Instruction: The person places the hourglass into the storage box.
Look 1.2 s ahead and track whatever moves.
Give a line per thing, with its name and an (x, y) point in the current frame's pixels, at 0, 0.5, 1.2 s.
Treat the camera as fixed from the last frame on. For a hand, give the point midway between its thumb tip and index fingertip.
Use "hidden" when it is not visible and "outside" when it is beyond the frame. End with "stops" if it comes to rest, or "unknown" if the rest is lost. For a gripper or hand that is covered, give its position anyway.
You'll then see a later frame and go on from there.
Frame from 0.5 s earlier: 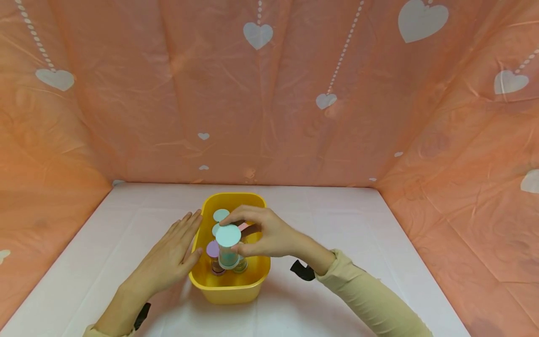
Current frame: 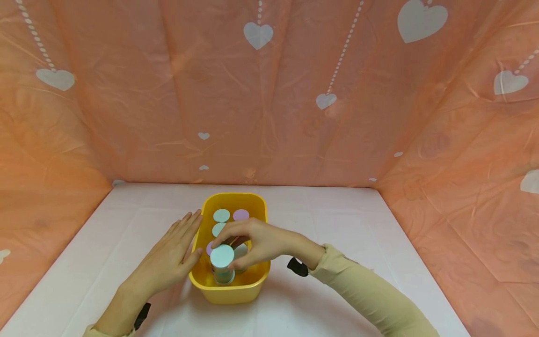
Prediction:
right hand: (217, 260) (218, 267) (220, 273)

